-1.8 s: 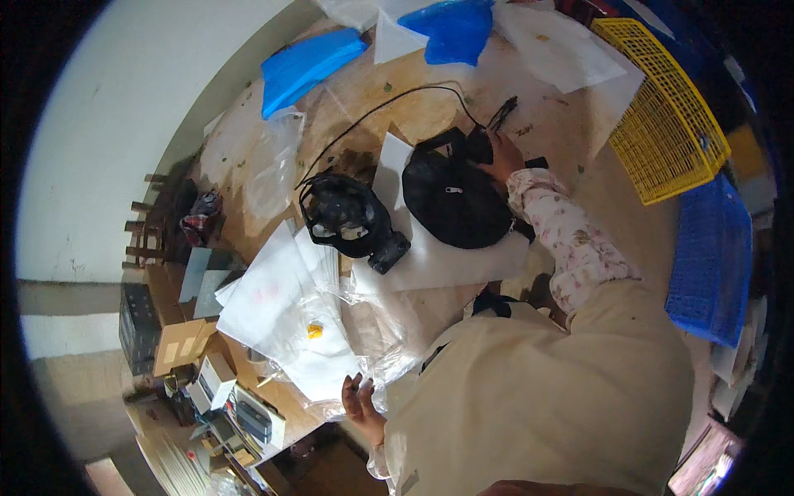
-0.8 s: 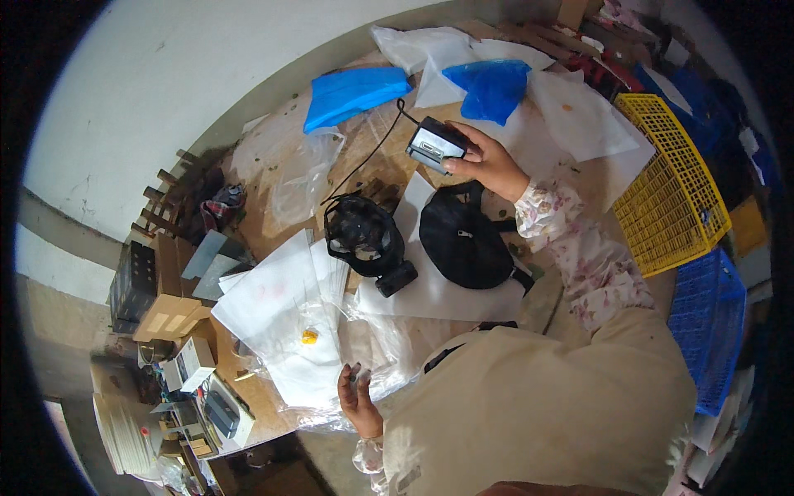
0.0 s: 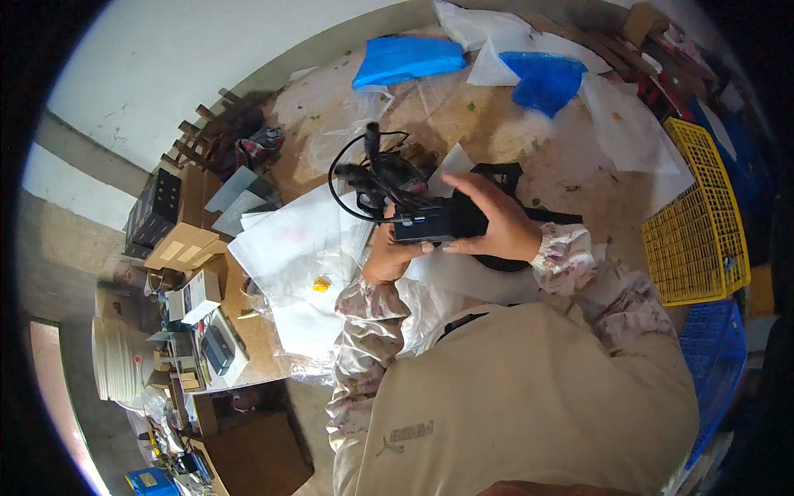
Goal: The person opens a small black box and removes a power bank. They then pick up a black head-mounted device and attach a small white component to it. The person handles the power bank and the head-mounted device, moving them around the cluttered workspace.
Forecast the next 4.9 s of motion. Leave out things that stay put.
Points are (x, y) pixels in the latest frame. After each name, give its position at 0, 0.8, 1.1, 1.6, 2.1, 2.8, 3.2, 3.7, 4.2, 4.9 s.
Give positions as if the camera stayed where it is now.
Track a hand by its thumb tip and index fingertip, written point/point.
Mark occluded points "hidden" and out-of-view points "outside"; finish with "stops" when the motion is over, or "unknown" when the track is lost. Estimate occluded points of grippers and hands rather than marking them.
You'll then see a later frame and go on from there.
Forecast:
black and grey electronic unit with cables: (437, 221) (441, 218) (443, 217) (441, 218) (440, 207) (504, 200) (497, 183) stops
clear plastic blister with memory card: hidden (410, 188) (410, 185) (413, 186) (418, 208) (424, 239) (438, 247) (448, 254) (445, 262) (382, 292)
left hand: (434, 249)/(421, 200) (442, 241)/(421, 188) (447, 238)/(424, 181) (442, 239)/(442, 217) (429, 229)/(416, 193) (425, 243)/(417, 222) (433, 255)/(435, 241) (452, 271)/(448, 242) (455, 275)/(441, 244) (381, 303)/(387, 278)
right hand: (453, 245)/(449, 185) (456, 234)/(442, 197) (460, 232)/(443, 198) (458, 235)/(439, 198) (454, 227)/(441, 188) (507, 223)/(517, 213) (451, 219)/(452, 250) (448, 235)/(448, 244) (438, 264)/(450, 251) (387, 300)/(398, 291)

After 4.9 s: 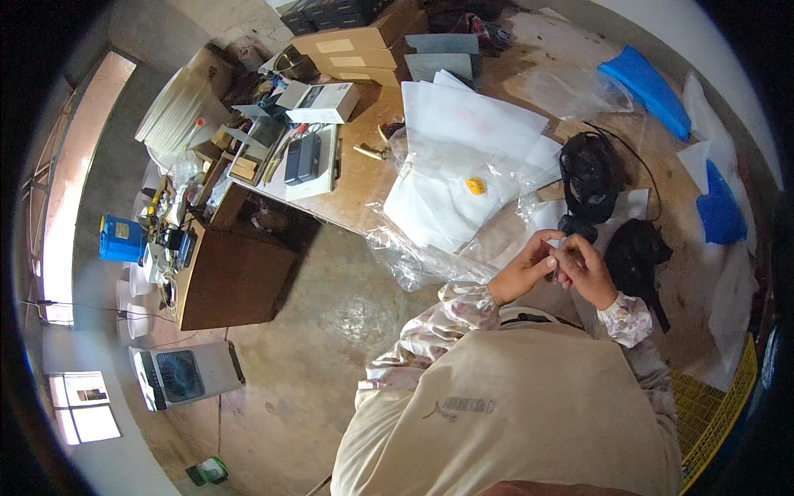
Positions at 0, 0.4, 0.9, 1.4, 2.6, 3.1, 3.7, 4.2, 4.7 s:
white product box: (324, 102) (324, 102) (324, 102) (324, 102) (334, 105) (335, 99) (320, 86) (318, 96) (329, 91)
clear plastic blister with memory card: (555, 247) (500, 239) hidden hidden (267, 239) (269, 226) (269, 222) (314, 117) hidden
left hand: (550, 256)/(565, 239) (490, 230)/(514, 229) (458, 214)/(494, 212) (446, 205)/(486, 202) (260, 237)/(274, 232) (261, 224)/(275, 220) (261, 219)/(274, 215) (315, 121)/(315, 114) (304, 116)/(310, 117)
right hand: (557, 257)/(562, 257) (490, 258)/(500, 257) (453, 242)/(468, 241) (444, 233)/(457, 234) (333, 120)/(341, 84) (354, 88)/(362, 68) (330, 74)/(340, 70) (329, 108)/(331, 79) (335, 106)/(349, 74)

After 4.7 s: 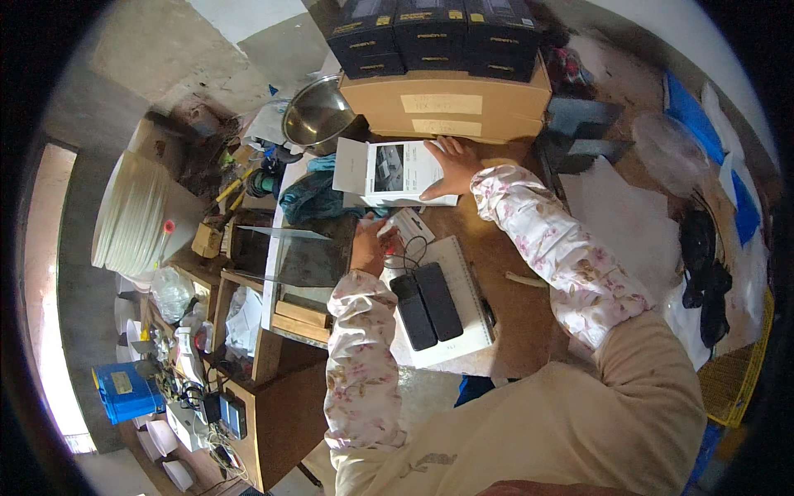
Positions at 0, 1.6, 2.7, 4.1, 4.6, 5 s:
white product box: (407, 172) (494, 220) (580, 192) (451, 193) stops
blue power bank with black display: (413, 311) (413, 311) (413, 311) (399, 297) (381, 323) (418, 308)
plain blue power bank: (439, 301) (439, 301) (439, 301) (438, 306) (451, 283) (445, 298)
red and blue memory card package: hidden (415, 177) (392, 176) (397, 164) (397, 164) hidden
left hand: (374, 218)/(376, 214) (422, 213)/(403, 190) (391, 198)/(388, 197) (417, 316)/(390, 294) (395, 327)/(370, 307) (436, 326)/(392, 301)
right hand: (428, 198)/(430, 141) (510, 268)/(529, 210) (571, 253)/(607, 203) (429, 310)/(427, 268) (445, 291)/(447, 251) (442, 308)/(442, 300)

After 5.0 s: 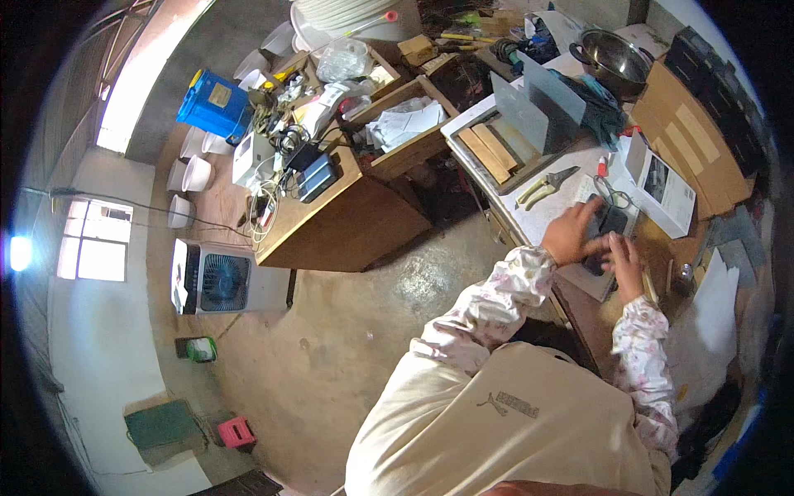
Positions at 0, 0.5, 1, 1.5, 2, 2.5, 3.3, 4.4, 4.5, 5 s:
clear plastic blister with memory card: hidden (595, 289) (559, 401) (429, 386) (312, 352) (385, 383) hidden hidden hidden hidden
left hand: (603, 244)/(597, 197) (588, 318)/(599, 266) (555, 418)/(570, 384) (422, 400)/(432, 364) (296, 349)/(318, 323) (366, 377)/(393, 357) (601, 445)/(611, 445) (679, 470)/(681, 468) (681, 469)/(683, 467) (687, 462)/(690, 458)
right hand: (610, 239)/(608, 237) (603, 299)/(599, 306) (564, 401)/(566, 405) (422, 389)/(431, 391) (307, 349)/(315, 349) (397, 413)/(404, 403) (585, 468)/(585, 459) (666, 481)/(665, 477) (669, 481)/(668, 477) (676, 477)/(673, 473)

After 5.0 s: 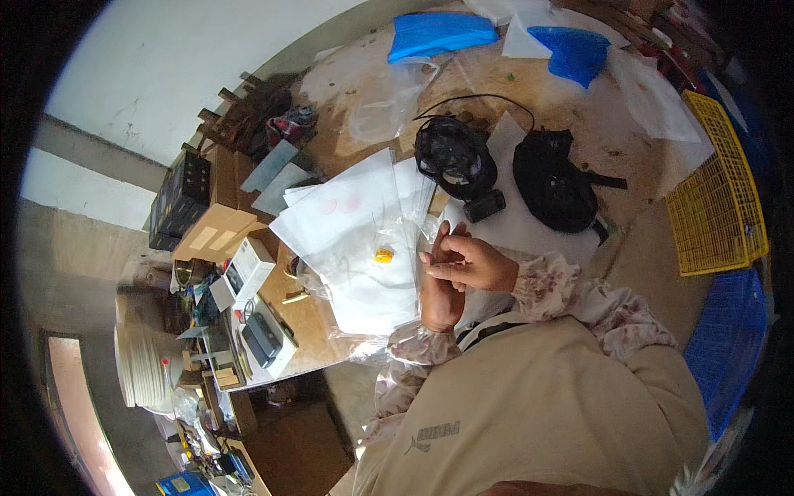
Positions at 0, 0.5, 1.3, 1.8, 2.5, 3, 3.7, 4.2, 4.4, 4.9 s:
clear plastic blister with memory card: hidden hidden hidden hidden (487, 171) (508, 166) (526, 192) (491, 203) (471, 230) (438, 258)
small white packaging card: hidden hidden hidden hidden (386, 169) (336, 179) (390, 224) (288, 283) (280, 294) (243, 269)
left hand: (420, 252)/(447, 226) (454, 221)/(472, 200) (445, 213)/(462, 196) (445, 190)/(455, 184) (390, 172)/(371, 172) (332, 174)/(332, 176) (396, 228)/(379, 212) (284, 283)/(279, 278) (278, 294)/(272, 289) (249, 270)/(233, 267)
right hand: (433, 272)/(443, 269) (469, 236)/(476, 241) (461, 221)/(469, 232) (461, 199)/(469, 201) (499, 163)/(503, 173) (515, 157)/(520, 168) (537, 183)/(545, 195) (504, 195)/(512, 205) (483, 227)/(487, 237) (445, 255)/(452, 265)

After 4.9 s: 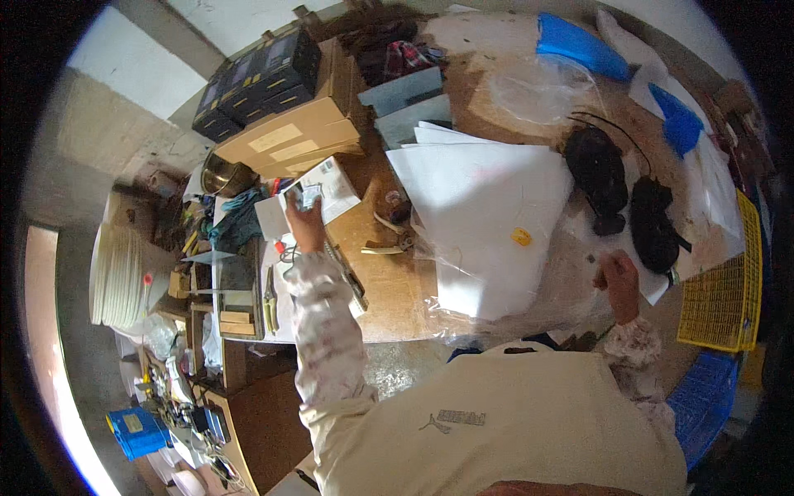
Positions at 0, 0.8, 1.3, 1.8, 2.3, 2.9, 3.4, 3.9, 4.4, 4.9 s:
clear plastic blister with memory card: (592, 258) (627, 271) (653, 259) (662, 262) (648, 261) (650, 260) (654, 262) (650, 256) stops
left hand: (318, 201)/(295, 190) (628, 293)/(620, 276) (660, 279)/(648, 261) (667, 279)/(658, 255) (647, 267)/(643, 251) (654, 277)/(641, 235) (654, 281)/(649, 239) (638, 273)/(646, 241) (645, 255)/(643, 246) (646, 257)/(645, 259)
right hand: (604, 257)/(601, 268) (629, 278)/(627, 276) (657, 265)/(652, 262) (668, 262)/(658, 262) (661, 262)/(654, 262) (654, 270)/(650, 259) (657, 269)/(656, 259) (643, 270)/(641, 261) (651, 268)/(649, 260) (653, 266)/(655, 256)

